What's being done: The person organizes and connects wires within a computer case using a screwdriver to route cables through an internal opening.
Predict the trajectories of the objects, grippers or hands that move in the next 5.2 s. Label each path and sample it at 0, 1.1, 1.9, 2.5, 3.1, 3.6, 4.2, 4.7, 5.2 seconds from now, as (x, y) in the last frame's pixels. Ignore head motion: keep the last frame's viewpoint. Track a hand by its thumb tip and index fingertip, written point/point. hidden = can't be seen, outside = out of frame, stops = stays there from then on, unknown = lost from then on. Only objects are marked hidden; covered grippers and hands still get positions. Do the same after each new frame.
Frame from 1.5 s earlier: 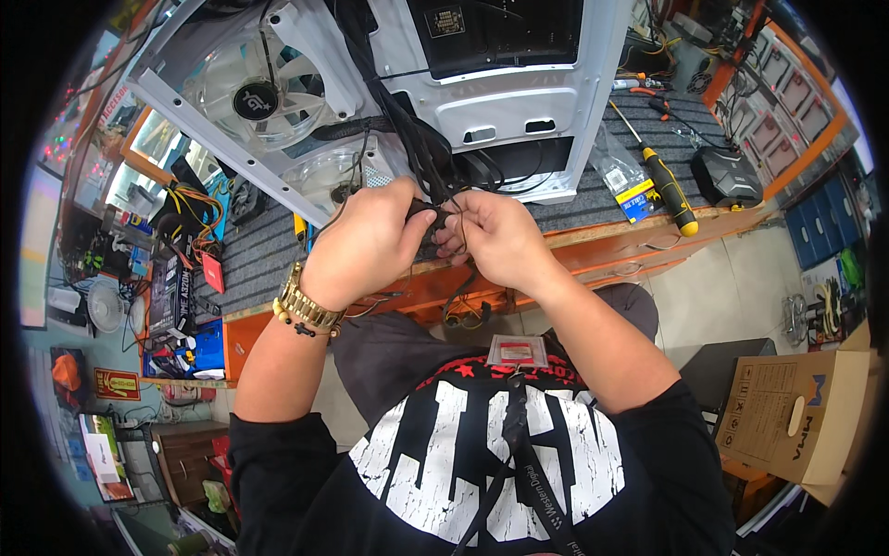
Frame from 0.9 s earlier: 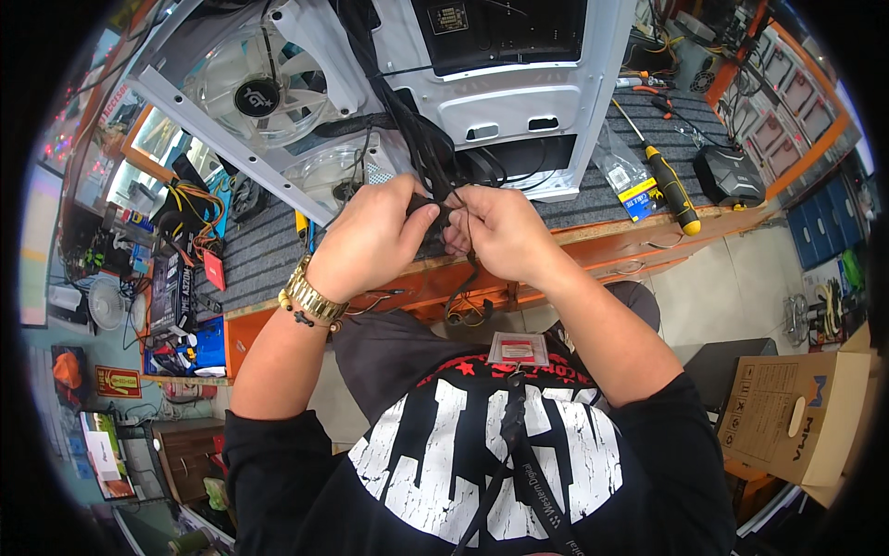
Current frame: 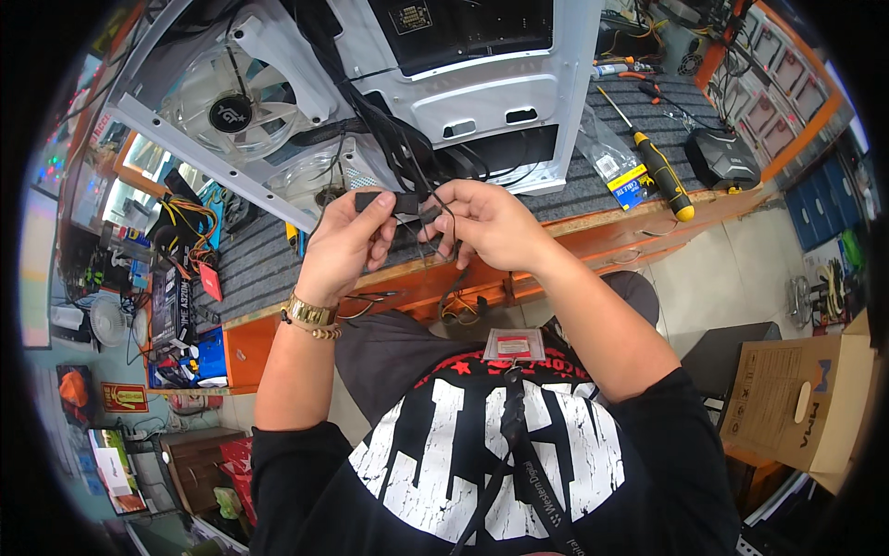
black fan cable with Molex connector: (375, 203) (382, 208) (387, 215) (395, 211) stops
left hand: (388, 195)/(392, 209) (399, 202)/(396, 209) (414, 206)/(405, 217) (421, 196)/(414, 219) (423, 194)/(420, 215) (425, 198)/(414, 211) stops
right hand: (438, 221)/(426, 214) (441, 211)/(431, 216) (442, 212)/(445, 235) (444, 208)/(454, 234) (447, 207)/(452, 232) (448, 209)/(453, 234) (450, 205)/(453, 231) (447, 207)/(452, 234) (449, 203)/(457, 229)

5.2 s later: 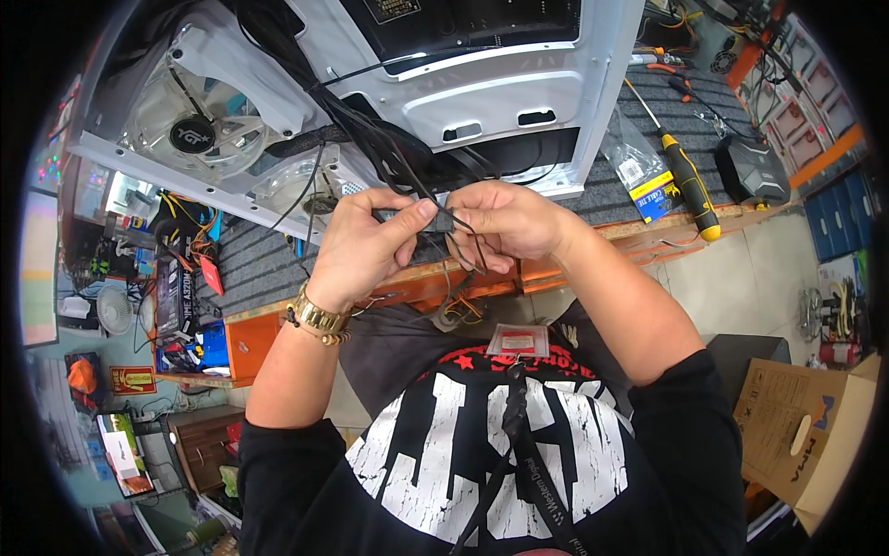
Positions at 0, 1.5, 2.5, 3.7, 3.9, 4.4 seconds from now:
right hand: (452, 210)/(461, 237) (441, 207)/(449, 228) (447, 197)/(448, 219) (448, 195)/(453, 219) (442, 201)/(445, 222) (442, 195)/(446, 216)

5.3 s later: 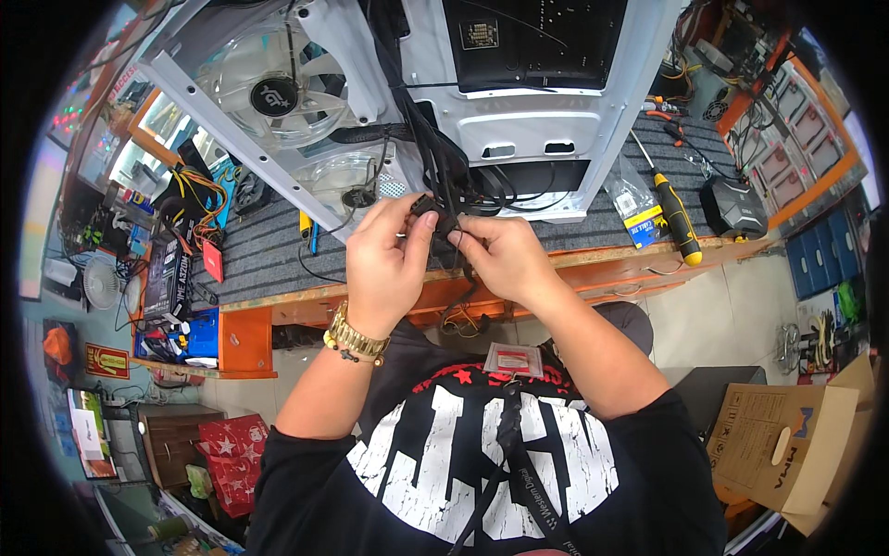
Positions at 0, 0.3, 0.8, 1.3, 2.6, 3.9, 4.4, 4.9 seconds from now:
black fan cable with Molex connector: (425, 208) (427, 198) (437, 187) hidden (436, 217) (446, 194) stops
bundle of black power cables: (444, 170) (445, 165) (438, 157) (415, 161) (415, 161) (434, 161) (415, 159) (415, 159)
left hand: (429, 217)/(424, 199) (427, 210)/(417, 194) (441, 199)/(426, 181) (455, 239)/(446, 202) (455, 278)/(417, 237) (441, 206)/(424, 186) (433, 222)/(406, 194) (448, 171)/(426, 149)
right hand: (455, 236)/(455, 229) (448, 229)/(455, 226) (477, 224)/(480, 207) (407, 243)/(404, 205) (538, 118)/(518, 109) (512, 241)/(543, 246) (514, 220)/(526, 233) (520, 233)/(519, 250)

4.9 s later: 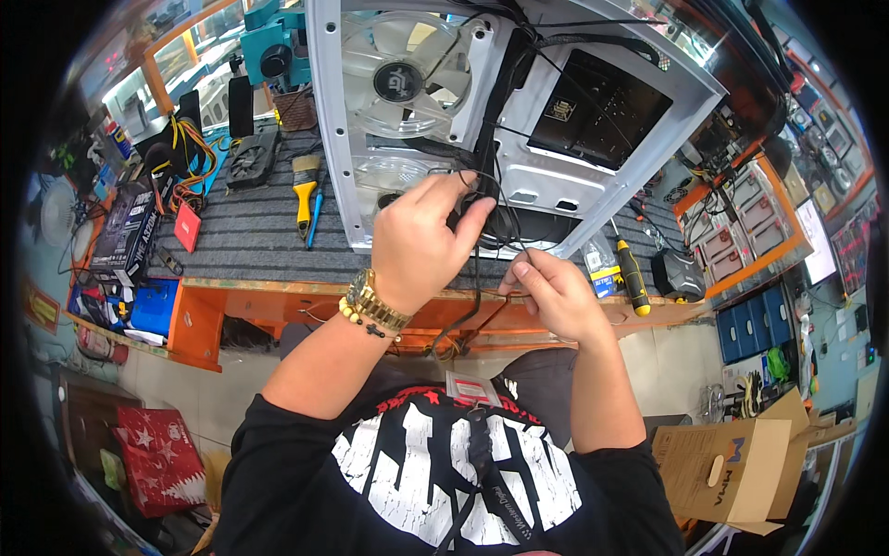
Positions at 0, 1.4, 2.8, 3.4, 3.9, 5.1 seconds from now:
black fan cable with Molex connector: (468, 220) (465, 239) (454, 234) (462, 221) (465, 221) (471, 215)
bundle of black power cables: (488, 178) (483, 200) (483, 200) (485, 190) (488, 171) (487, 163)
left hand: (487, 201)/(472, 179) (441, 235)/(447, 233) (438, 243)/(431, 229) (452, 220)/(447, 209) (457, 220)/(452, 205) (504, 246)/(460, 191)
right hand: (517, 268)/(510, 282) (507, 256)/(509, 291) (555, 303)/(539, 330) (525, 246)/(520, 232) (478, 211)/(492, 219) (489, 181)/(495, 185)

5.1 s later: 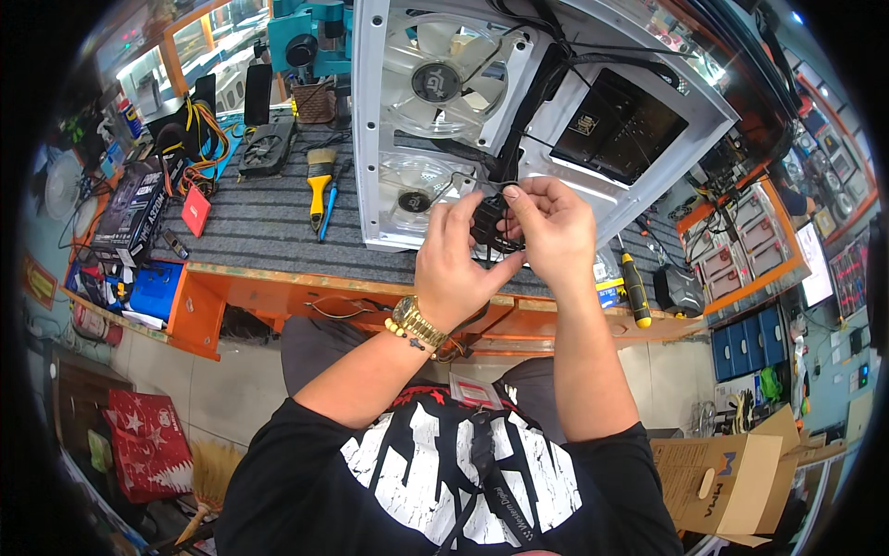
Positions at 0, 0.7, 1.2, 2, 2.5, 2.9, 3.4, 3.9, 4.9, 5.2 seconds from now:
black fan cable with Molex connector: (488, 220) (482, 222) (481, 213) (459, 215) (459, 219) (457, 217) (453, 222) (454, 219) (463, 222) (478, 229)
bundle of black power cables: (506, 170) (499, 169) (495, 174) (489, 191) (490, 194) (489, 194) (490, 197) (500, 201) stops
black zip tie: hidden hidden hidden hidden hidden (601, 237) (658, 218) (607, 261) (522, 260) (534, 249)
left hand: (517, 252)/(479, 195) (497, 236)/(474, 212) (489, 224)/(471, 226) (479, 221)/(446, 242) (480, 224)/(446, 244) (479, 225)/(443, 243) (478, 232)/(450, 235) (402, 224)/(396, 204) (505, 256)/(508, 257) (486, 247)/(473, 217)
right hand: (508, 188)/(512, 192) (493, 192)/(502, 193) (504, 198)/(509, 195) (585, 234)/(589, 234) (588, 235)/(590, 239) (600, 225)/(601, 228) (676, 231)/(672, 234) (663, 282)/(661, 283) (530, 302)/(530, 294) (560, 257)/(557, 257)

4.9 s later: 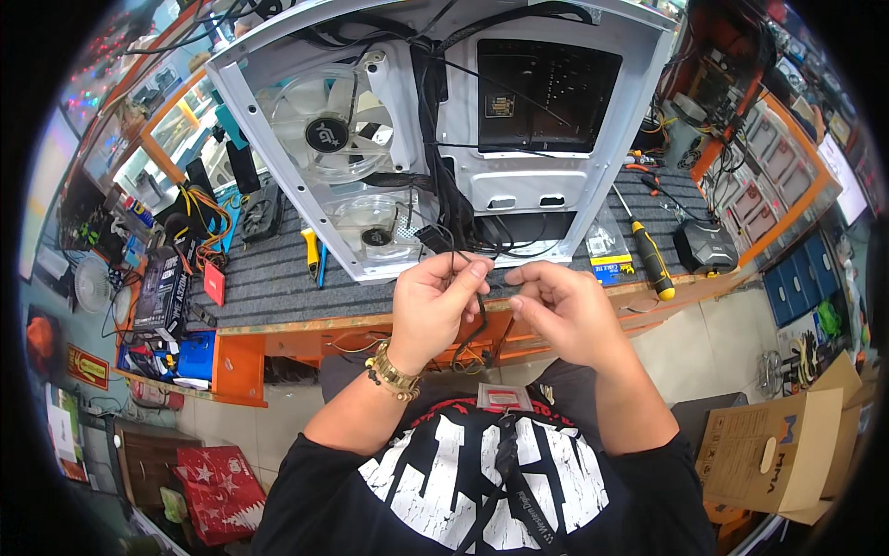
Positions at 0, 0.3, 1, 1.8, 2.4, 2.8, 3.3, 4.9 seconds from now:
black fan cable with Molex connector: (435, 240) (446, 244) (454, 238) (454, 244) (461, 253) (456, 258) (456, 258) hidden
bundle of black power cables: (453, 213) (453, 213) (448, 202) (434, 198) (442, 215) (432, 213) stops
black zip tie: (500, 264) (510, 249) (489, 195) (479, 192) (465, 192) (465, 192) (440, 219) (477, 217)
left hand: (479, 265)/(487, 264) (453, 263)/(436, 235) (497, 271)/(448, 221) (436, 232)/(444, 206) (441, 220)/(435, 222) (441, 238)/(427, 230) (431, 241)/(415, 244) (463, 235)/(463, 223)
right hand: (518, 305)/(516, 297) (539, 251)/(538, 251) (519, 202)/(522, 200) (501, 193)/(508, 189) (493, 197)/(500, 196) (496, 201)/(490, 194) (450, 226)/(477, 223) (494, 213)/(481, 208)

